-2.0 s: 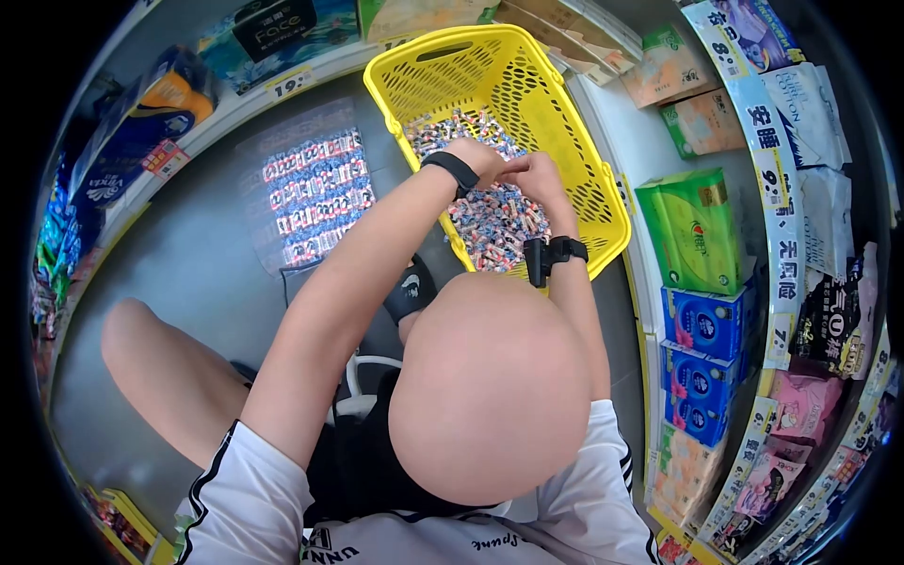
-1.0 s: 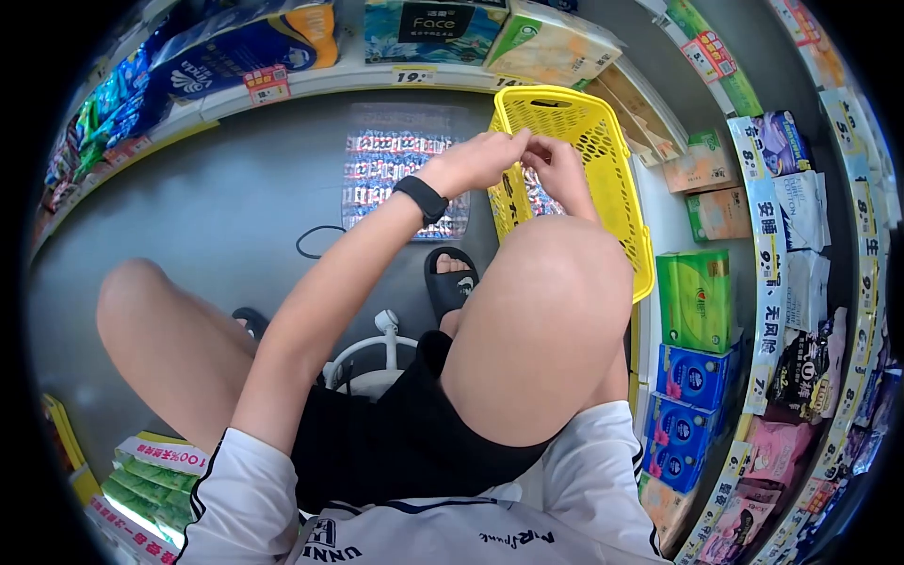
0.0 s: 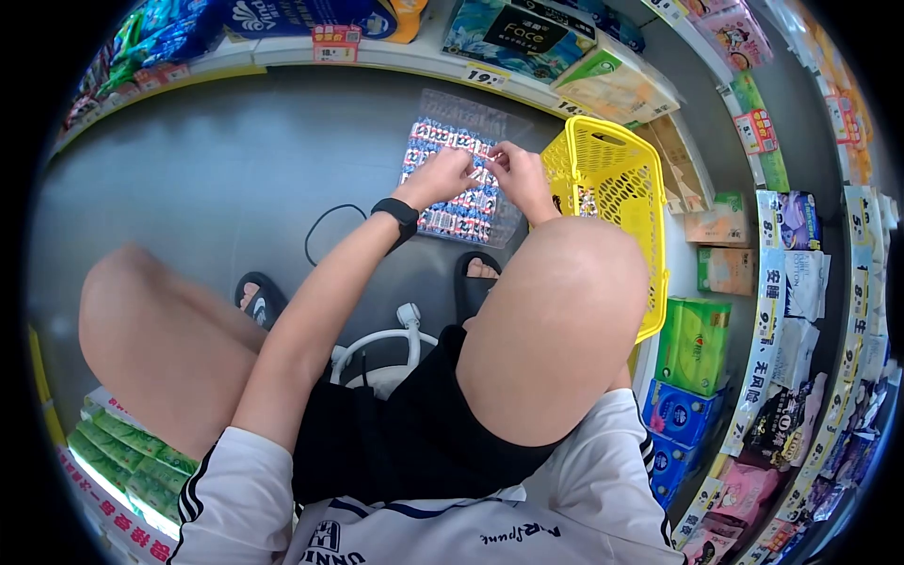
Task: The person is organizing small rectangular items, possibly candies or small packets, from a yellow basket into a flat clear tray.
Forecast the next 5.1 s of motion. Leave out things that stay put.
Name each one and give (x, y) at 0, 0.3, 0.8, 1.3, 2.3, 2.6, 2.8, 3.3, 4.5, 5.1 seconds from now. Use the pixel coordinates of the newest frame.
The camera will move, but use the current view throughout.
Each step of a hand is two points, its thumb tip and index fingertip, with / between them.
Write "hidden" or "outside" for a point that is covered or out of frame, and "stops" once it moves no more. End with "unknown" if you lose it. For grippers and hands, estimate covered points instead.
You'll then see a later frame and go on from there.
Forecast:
left hand: (478, 179)/(465, 171) (483, 172)/(469, 165) (477, 162)/(477, 150) (473, 162)/(477, 146) (463, 168)/(477, 145) (464, 175)/(479, 151) (472, 171)/(476, 167) (512, 179)/(517, 176) (593, 235)/(594, 236) (599, 242)/(601, 246)
right hand: (489, 161)/(491, 152) (476, 161)/(484, 156) (483, 151)/(488, 144) (488, 142)/(493, 136) (484, 146)/(488, 144) (489, 143)/(492, 143) (497, 140)/(498, 128) (537, 162)/(535, 148) (607, 255)/(604, 241) (593, 256)/(592, 249)

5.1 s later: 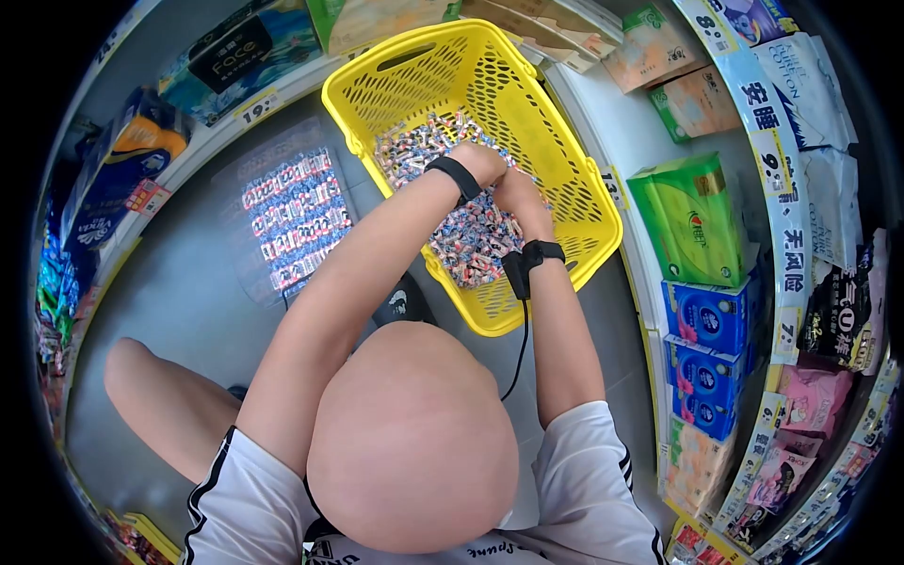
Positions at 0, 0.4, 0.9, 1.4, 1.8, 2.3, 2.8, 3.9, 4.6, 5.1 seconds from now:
blue and white wrapped candy: hidden hidden (503, 174) (482, 160) (406, 158) (293, 185) (253, 212) (237, 232) (247, 218) (260, 215)
left hand: (482, 173)/(490, 174) (473, 176)/(494, 167) (478, 187)/(487, 172) (459, 173)/(458, 164) (392, 171)/(384, 159) (277, 201)/(267, 190) (245, 237)/(240, 210) (231, 256)/(225, 236) (248, 233)/(238, 228) (262, 225)/(249, 223)
right hand: (494, 188)/(493, 178) (483, 181)/(494, 178) (498, 180)/(503, 171) (485, 165)/(485, 160) (416, 151)/(411, 146) (297, 168)/(302, 168) (261, 210)/(260, 204) (245, 231)/(241, 225) (247, 210)/(245, 205) (262, 204)/(260, 196)

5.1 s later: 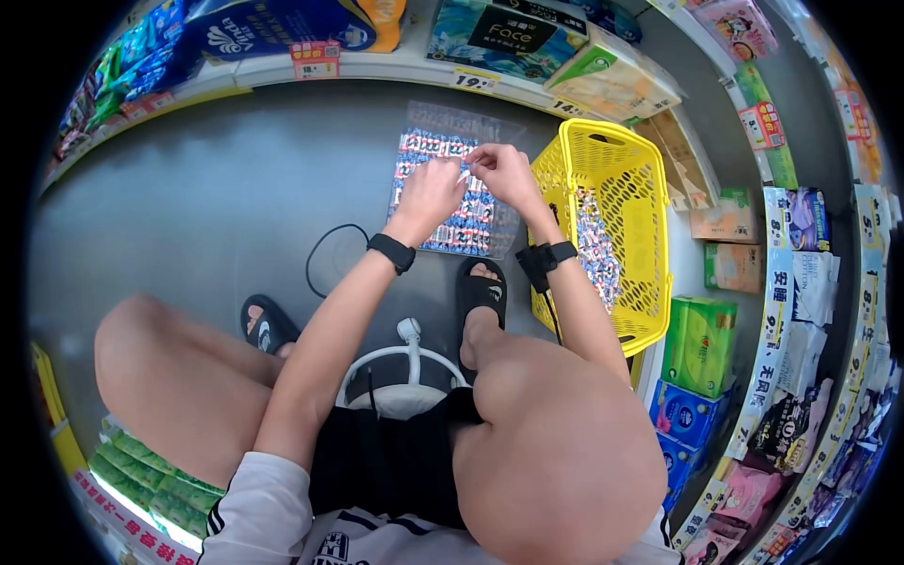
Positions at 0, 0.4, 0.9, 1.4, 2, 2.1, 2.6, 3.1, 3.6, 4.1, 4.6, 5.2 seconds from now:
left hand: (464, 180)/(451, 169) (472, 176)/(462, 175) (471, 176)/(473, 157) (463, 179)/(476, 150) (464, 180)/(476, 152) (464, 181)/(476, 152) (494, 178)/(497, 169) (591, 225)/(589, 219) (619, 256)/(616, 255) (608, 243)/(608, 242) (593, 244)/(595, 249) (599, 247)/(593, 243)
right hand: (472, 164)/(470, 156) (473, 164)/(473, 147) (487, 153)/(495, 141) (483, 149)/(488, 150) (478, 152)/(482, 155) (478, 152)/(484, 153) (503, 161)/(493, 144) (610, 224)/(611, 192) (632, 266)/(632, 247) (612, 281)/(605, 264) (597, 282)/(587, 265) (597, 275)/(595, 260)

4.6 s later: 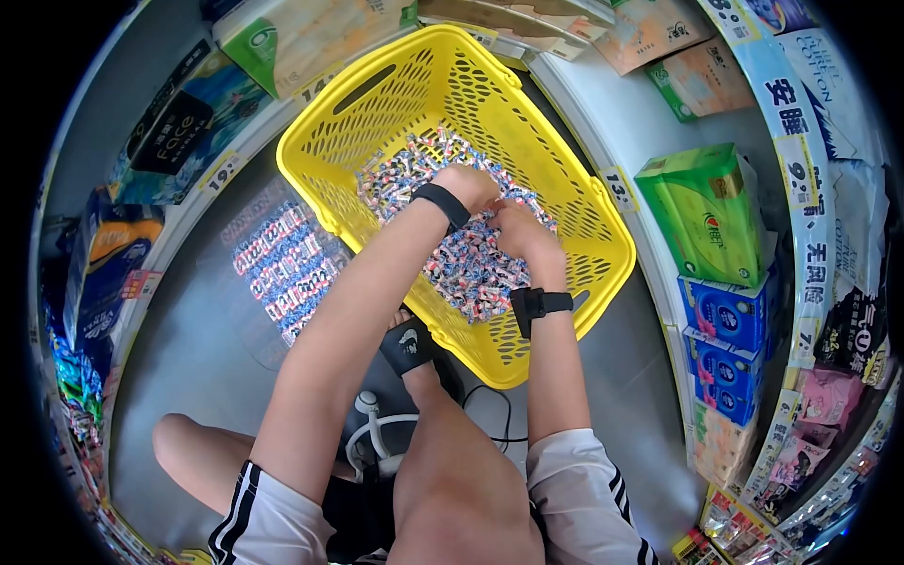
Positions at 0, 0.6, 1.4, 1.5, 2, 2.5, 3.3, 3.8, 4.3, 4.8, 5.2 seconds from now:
blue and white wrapped candy: hidden (494, 206) (456, 217) (445, 216) (340, 249) (261, 281) (274, 277) (284, 260) hidden hidden hidden
left hand: (471, 201)/(482, 200) (478, 202)/(469, 199) (422, 215)/(435, 210) (402, 221)/(419, 209) (294, 271)/(299, 256) (255, 301)/(254, 293) (272, 289)/(270, 283) (291, 272)/(285, 256) (312, 257)/(288, 229) stops
right hand: (511, 237)/(489, 220) (504, 229)/(493, 211) (455, 224)/(450, 208) (436, 221)/(437, 205) (323, 256)/(311, 244) (272, 286)/(268, 279) (277, 274)/(273, 263) (279, 250)/(282, 247) (281, 220)/(284, 211) (287, 236)/(291, 222) (291, 237)/(294, 216)

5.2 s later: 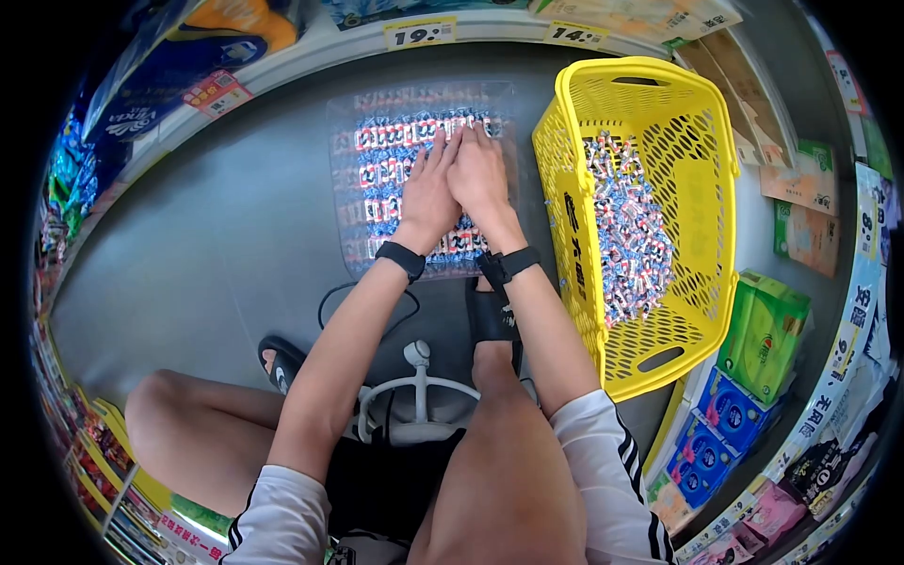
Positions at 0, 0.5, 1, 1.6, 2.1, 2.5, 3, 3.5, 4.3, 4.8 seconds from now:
blue and white wrapped candy: hidden hidden hidden hidden hidden hidden hidden (655, 252) (676, 267) (655, 250)
left hand: (463, 181)/(466, 136) (467, 187)/(466, 138) (469, 196)/(471, 163) (615, 247)/(629, 236) (669, 288)/(680, 285) (672, 264)/(676, 265) (646, 239)/(645, 239) (649, 243)/(654, 239) (657, 250)/(663, 243) (638, 245)/(642, 228)
right hand: (457, 147)/(467, 127) (456, 152)/(467, 126) (458, 160)/(447, 140) (649, 244)/(651, 224) (685, 287)/(693, 268) (687, 279)/(685, 256) (650, 270)/(644, 256) (645, 271)/(641, 247) (670, 268)/(671, 255) (657, 250)/(654, 243)

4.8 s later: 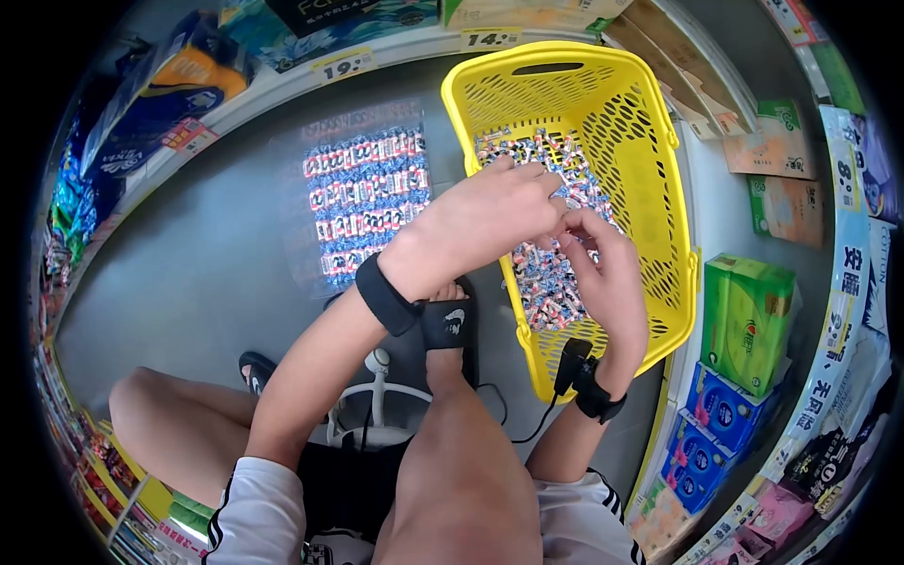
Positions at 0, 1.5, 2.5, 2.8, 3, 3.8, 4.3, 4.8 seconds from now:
blue and white wrapped candy: (561, 233) (345, 185) (377, 149) hidden hidden hidden hidden hidden
left hand: (539, 230)/(540, 212) (340, 194)/(334, 178) (371, 157)/(383, 131) (369, 176)/(390, 142) (368, 176)/(396, 142) (381, 186)/(401, 141) (373, 181)/(394, 142) (366, 185)/(386, 144)
right hand: (567, 233)/(561, 226) (357, 180)/(363, 177) (397, 156)/(398, 155) (400, 152)/(405, 147) (395, 167)/(407, 152) (389, 168)/(407, 142) (383, 179)/(401, 146) (380, 181)/(391, 153)

